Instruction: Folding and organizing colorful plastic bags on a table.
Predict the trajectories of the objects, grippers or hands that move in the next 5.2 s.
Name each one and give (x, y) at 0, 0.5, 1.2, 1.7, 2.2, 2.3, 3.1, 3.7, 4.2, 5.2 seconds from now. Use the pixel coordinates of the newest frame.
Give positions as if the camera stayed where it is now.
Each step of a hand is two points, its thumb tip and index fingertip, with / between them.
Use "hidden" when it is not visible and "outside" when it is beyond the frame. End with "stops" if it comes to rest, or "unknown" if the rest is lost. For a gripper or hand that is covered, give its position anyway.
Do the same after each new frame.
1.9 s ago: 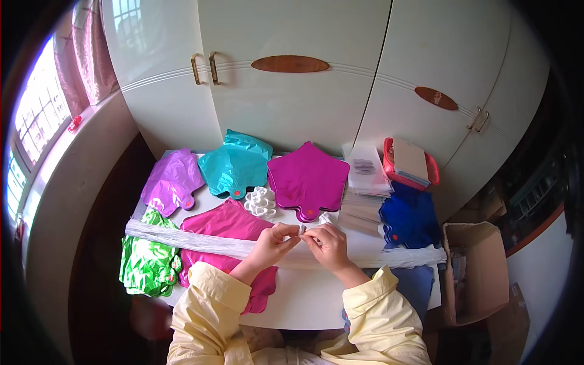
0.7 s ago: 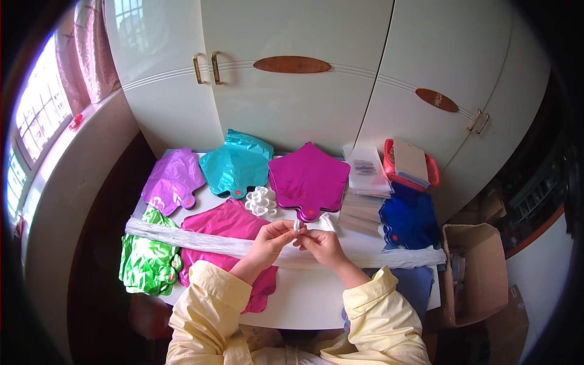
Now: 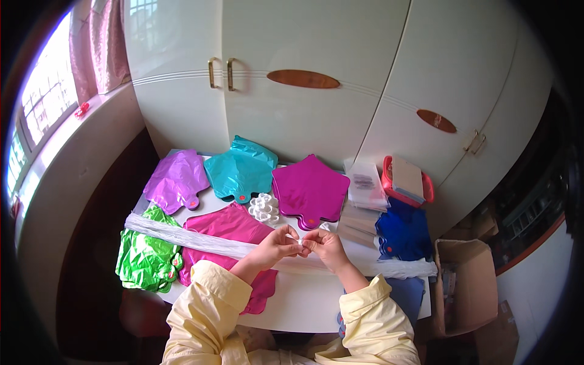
white string: (300, 242) (279, 214) (271, 211) (273, 209) (270, 218) (272, 218) hidden hidden hidden hidden
left hand: (300, 245)/(298, 239) (264, 210)/(261, 209) (264, 219)/(266, 212) (266, 224)/(267, 217) (265, 222)/(264, 217) (265, 221)/(264, 217) (276, 230)/(276, 227) (277, 254)/(278, 250) stops
right hand: (305, 241)/(303, 238) (282, 209)/(281, 210) (273, 206)/(277, 206) (273, 202)/(279, 203) (271, 209)/(273, 209) (273, 205)/(275, 204) (291, 254)/(290, 251) stops

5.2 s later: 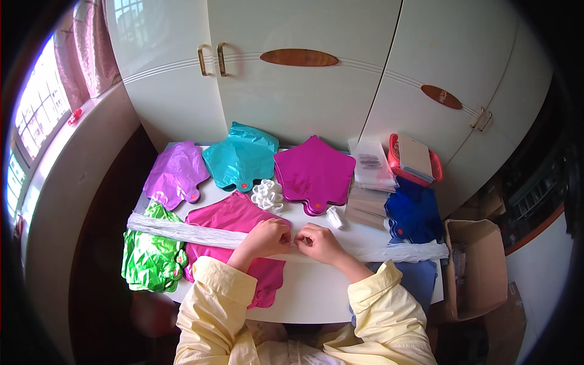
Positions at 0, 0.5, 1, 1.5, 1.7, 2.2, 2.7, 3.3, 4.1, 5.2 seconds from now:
white string: (293, 242) (299, 236) (293, 228) (262, 215) (253, 212) (250, 207) (300, 232) (298, 216) (306, 224) (305, 214)
left hand: (286, 244)/(283, 239) (288, 241)/(287, 238) (304, 237)/(306, 238) (225, 194)/(230, 199) (199, 186)/(204, 191) (180, 187)/(184, 183) (302, 233)/(303, 236) (291, 216)/(300, 204) (295, 227)/(303, 223) (297, 225)/(305, 209)
right hand: (299, 242)/(300, 240) (301, 240)/(302, 231) (295, 248)/(291, 244) (294, 241)/(299, 245) (297, 239)/(303, 243) (311, 229)/(317, 240) (299, 250)/(294, 217) (301, 228)/(298, 228) (314, 224)/(313, 224) (309, 227)/(310, 228)

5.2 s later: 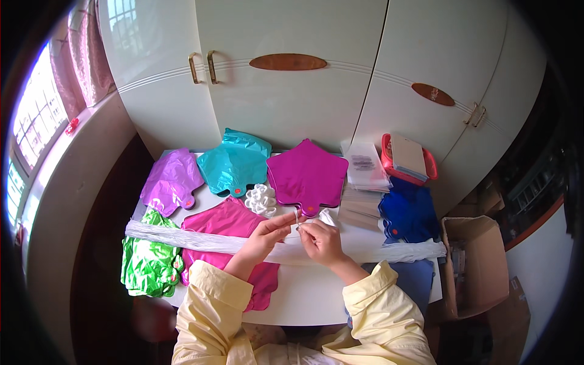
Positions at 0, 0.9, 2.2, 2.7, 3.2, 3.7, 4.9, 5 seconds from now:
white string: (297, 217) (278, 229) (289, 235) (294, 238) (291, 235) (293, 238) (296, 238) (294, 227)
left hand: (290, 228)/(298, 213) (274, 214)/(274, 212) (283, 227)/(286, 235) (288, 233)/(290, 241) (286, 229)/(296, 230) (291, 231)/(293, 241) (290, 238)/(299, 238) (285, 229)/(296, 225)

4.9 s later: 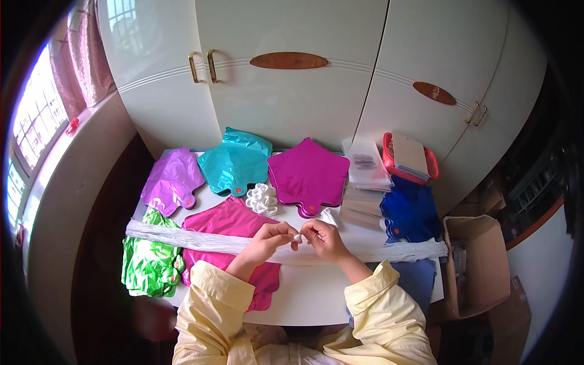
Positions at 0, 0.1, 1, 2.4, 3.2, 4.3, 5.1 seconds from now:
white string: (297, 237) (296, 226) (301, 230) (297, 217) (301, 232) (297, 220) (300, 219)
left hand: (291, 237)/(300, 237) (286, 228)/(297, 224) (295, 230)/(301, 231) (291, 225)/(300, 220) (295, 233)/(302, 232) (291, 228)/(300, 220) (294, 230)/(301, 212)

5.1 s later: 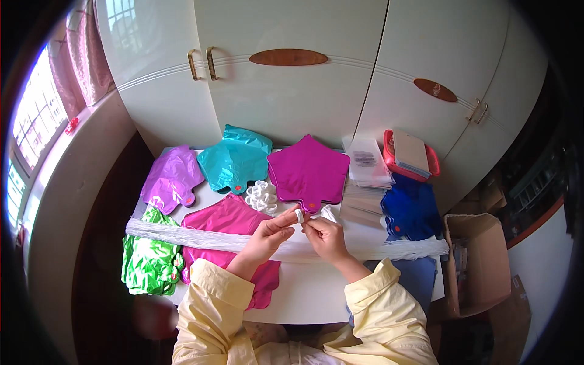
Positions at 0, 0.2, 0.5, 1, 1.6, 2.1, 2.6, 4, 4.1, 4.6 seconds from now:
white string: (299, 216) (300, 216) (303, 222) (298, 232) (297, 233) (293, 230) (274, 196) (267, 188) hidden hidden
left hand: (294, 227)/(301, 210) (293, 228)/(301, 213) (297, 230)/(301, 221) (300, 235)/(303, 234) (296, 235)/(299, 235) (295, 233)/(289, 226) (253, 201)/(248, 195) (248, 198)/(247, 195) (248, 198)/(247, 195) (263, 206)/(265, 203)
right hand: (304, 226)/(302, 222) (302, 226)/(304, 224) (300, 228)/(310, 227) (301, 232)/(302, 227) (299, 234)/(300, 231) (298, 232)/(295, 231) (278, 196)/(282, 193) (274, 194)/(268, 188) (276, 200)/(273, 196) (279, 243)/(278, 239)

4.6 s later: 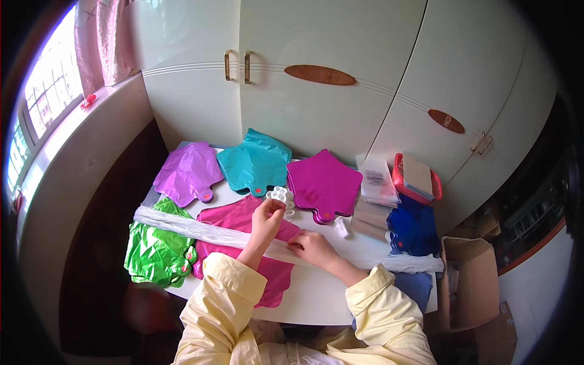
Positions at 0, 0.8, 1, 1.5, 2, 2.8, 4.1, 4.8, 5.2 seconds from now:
white string: hidden hidden hidden (299, 240) (308, 229) (300, 226) (298, 224) (305, 226) (303, 231)
left hand: (281, 210)/(283, 207) (294, 223)/(294, 219) (296, 230)/(296, 226) (298, 245)/(302, 229) (295, 247)/(299, 231) (299, 222)/(306, 227) (273, 219)/(285, 217) (294, 221)/(299, 226) (298, 221)/(294, 224)
right hand: (292, 247)/(291, 243) (296, 247)/(296, 244) (298, 249)/(300, 246) (302, 241)/(302, 237) (324, 220)/(323, 218) (304, 245)/(292, 230) (316, 221)/(312, 225) (317, 222)/(314, 225) (307, 234)/(305, 238)

